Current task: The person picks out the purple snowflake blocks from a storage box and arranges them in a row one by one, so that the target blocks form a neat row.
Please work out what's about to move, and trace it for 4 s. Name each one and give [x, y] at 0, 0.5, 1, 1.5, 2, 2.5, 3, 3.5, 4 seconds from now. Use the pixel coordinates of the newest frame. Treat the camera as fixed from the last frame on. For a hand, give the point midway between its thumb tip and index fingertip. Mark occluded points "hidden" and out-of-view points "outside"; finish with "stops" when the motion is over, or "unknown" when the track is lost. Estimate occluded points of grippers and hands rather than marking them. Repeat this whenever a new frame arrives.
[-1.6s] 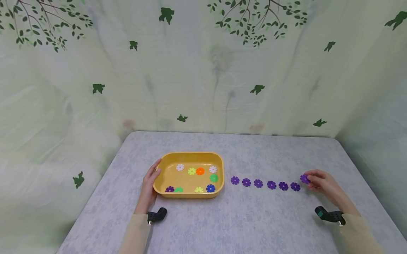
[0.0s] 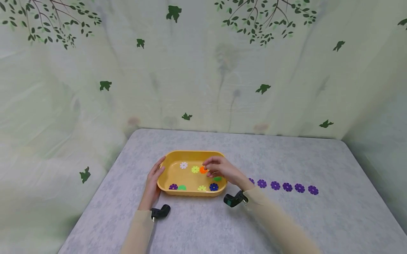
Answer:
purple snowflake block: [174, 187] [174, 187] [174, 187] [173, 187] [176, 184] [197, 171] [229, 162] [276, 168] [322, 184]
right hand: [199, 166] [174, 175] [166, 182] [167, 187] [170, 181] [191, 168] [224, 158] [270, 164] [315, 179]

